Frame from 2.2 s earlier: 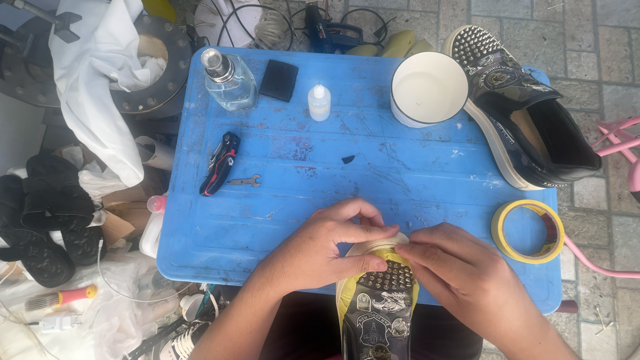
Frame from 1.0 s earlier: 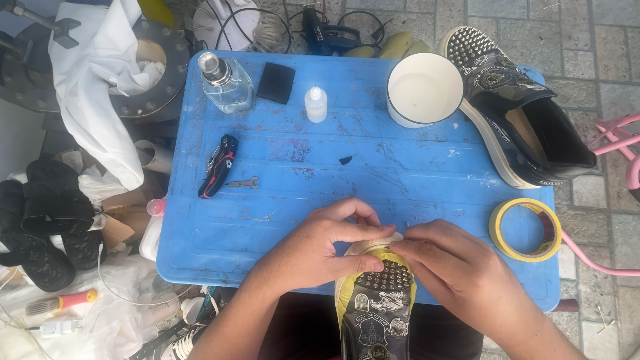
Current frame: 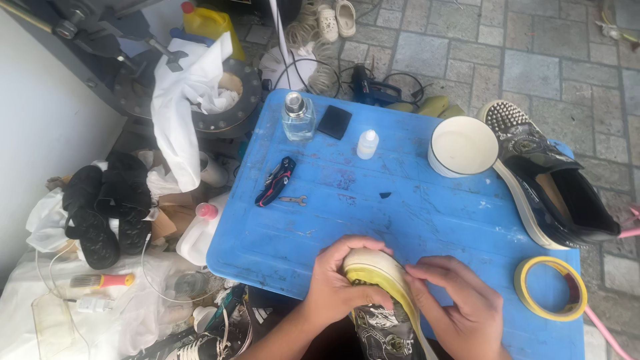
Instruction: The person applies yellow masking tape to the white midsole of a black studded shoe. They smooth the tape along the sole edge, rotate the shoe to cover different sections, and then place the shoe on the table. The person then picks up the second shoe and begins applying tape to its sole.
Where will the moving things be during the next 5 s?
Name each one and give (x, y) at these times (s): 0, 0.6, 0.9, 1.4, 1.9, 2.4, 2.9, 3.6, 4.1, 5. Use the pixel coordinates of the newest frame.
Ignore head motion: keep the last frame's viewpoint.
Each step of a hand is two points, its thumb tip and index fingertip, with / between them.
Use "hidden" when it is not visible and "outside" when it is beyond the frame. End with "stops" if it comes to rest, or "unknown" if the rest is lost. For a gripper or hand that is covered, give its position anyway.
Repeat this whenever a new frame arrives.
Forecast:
black studded shoe with yellow tape: (385, 310) (380, 321) (382, 321) (405, 279) (447, 253) (448, 258) stops
left hand: (391, 302)/(379, 247) (386, 317)/(378, 261) (391, 316)/(392, 261) (389, 260)/(381, 218) (399, 264)/(383, 220) (398, 265)/(393, 218) (399, 266)/(393, 217) (401, 270)/(395, 221) (398, 273)/(396, 223) (397, 276)/(396, 223)
right hand: (410, 279)/(415, 267) (401, 294)/(405, 282) (401, 298)/(405, 284) (411, 256)/(408, 237) (407, 262)/(404, 233) (408, 270)/(400, 244) (408, 271)/(398, 241) (409, 271)/(399, 242) (418, 271)/(411, 242) (439, 262)/(435, 242)

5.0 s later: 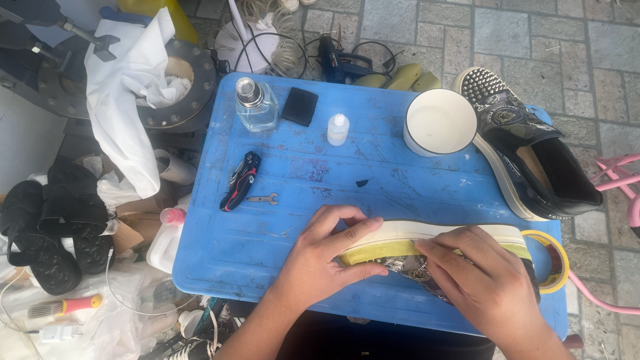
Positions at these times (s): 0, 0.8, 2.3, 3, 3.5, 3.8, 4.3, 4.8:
left hand: (384, 277)/(381, 222) (383, 273)/(381, 219) (384, 278)/(380, 222) (391, 267)/(402, 227) stops
right hand: (427, 261)/(423, 241) (403, 268)/(395, 241) (442, 277)/(432, 247) (430, 270)/(425, 246) (431, 279)/(426, 249) (437, 277)/(432, 251) (434, 276)/(432, 249) (421, 274)/(419, 247)

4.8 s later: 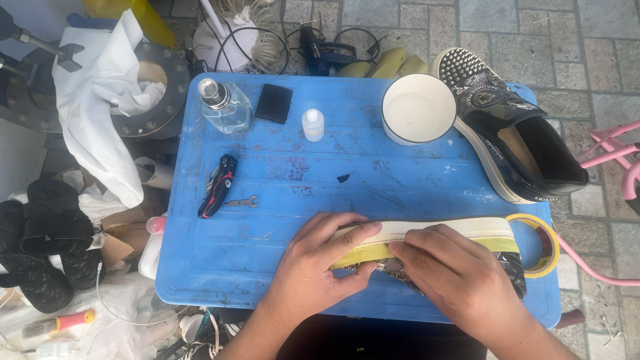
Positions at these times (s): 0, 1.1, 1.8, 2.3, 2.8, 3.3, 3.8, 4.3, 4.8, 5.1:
black studded shoe with yellow tape: (420, 252) (414, 261) (416, 263) (419, 262) (416, 262) (416, 262) (417, 262) (415, 265) (416, 269) (417, 270)
left hand: (370, 266)/(379, 225) (370, 274)/(393, 241) (370, 277)/(393, 244) (370, 276)/(394, 245) (368, 276)/(394, 245) (368, 275)/(393, 243) (371, 274)/(396, 241) (386, 289)/(393, 247) (409, 297)/(410, 252) (410, 294)/(409, 256)
right hand: (401, 271)/(396, 244) (433, 269)/(428, 250) (431, 279)/(425, 256) (446, 280)/(436, 255) (430, 279)/(424, 257) (431, 287)/(421, 258) (435, 278)/(431, 255) (445, 280)/(438, 257) (449, 284)/(453, 271) (439, 301)/(438, 279)

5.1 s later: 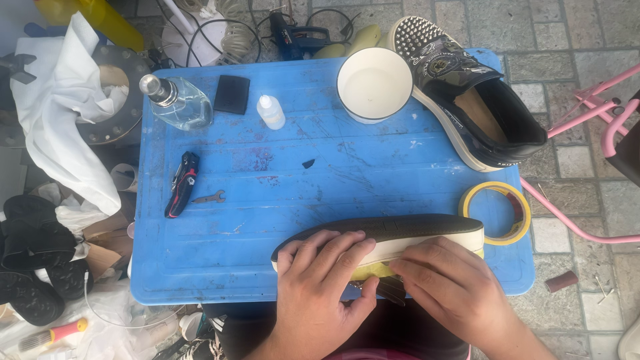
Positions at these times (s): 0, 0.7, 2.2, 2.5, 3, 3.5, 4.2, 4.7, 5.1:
black studded shoe with yellow tape: (380, 254) (380, 254) (381, 246) (380, 244) (337, 255) (334, 247) (332, 248) (334, 247) (329, 245)
left hand: (374, 279)/(368, 241) (373, 279)/(367, 245) (384, 242)/(378, 224) (400, 254)/(378, 218) (374, 284)/(359, 233) (378, 276)/(360, 223) stops
right hand: (405, 283)/(399, 261) (415, 294)/(403, 265) (432, 275)/(420, 246) (455, 267)/(452, 250) (426, 206)/(433, 199) (400, 262)/(398, 244) (408, 273)/(404, 249) (404, 277)/(401, 253) (396, 276)/(390, 248)

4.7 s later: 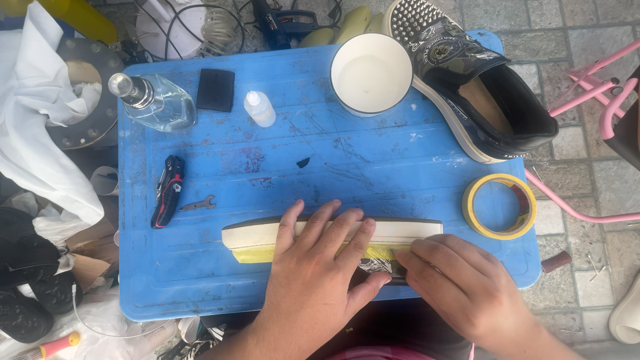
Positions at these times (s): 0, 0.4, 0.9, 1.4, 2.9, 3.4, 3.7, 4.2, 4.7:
small dark scrap of sandpaper: hidden hidden hidden hidden (423, 239) (405, 238) (394, 238) (389, 236) (437, 255)
right hand: (412, 278)/(408, 254) (403, 278)/(397, 249) (417, 277)/(412, 250) (402, 285)/(390, 249) (431, 252)/(432, 230) (416, 252)/(418, 242) (400, 252)/(410, 244) (399, 250)/(411, 243) (437, 259)/(451, 255)

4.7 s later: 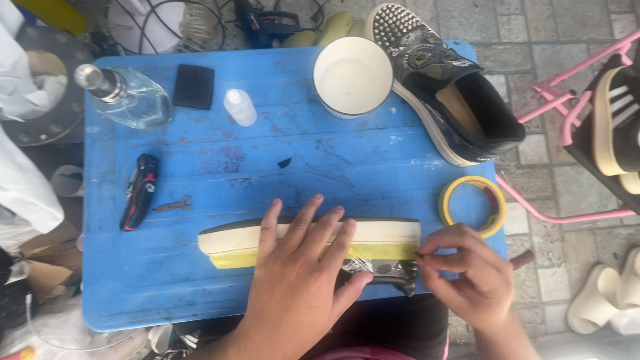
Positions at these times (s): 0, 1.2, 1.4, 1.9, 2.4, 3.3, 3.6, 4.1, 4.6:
left hand: (366, 276)/(346, 223) (373, 289)/(379, 233) stops
right hand: (418, 259)/(431, 255) (415, 255)/(433, 257) (416, 256)/(436, 257) (412, 264)/(421, 247) (420, 266)/(422, 245) (414, 268)/(416, 247) (418, 261)/(425, 247) (423, 260)/(430, 248) (427, 260)/(436, 253)

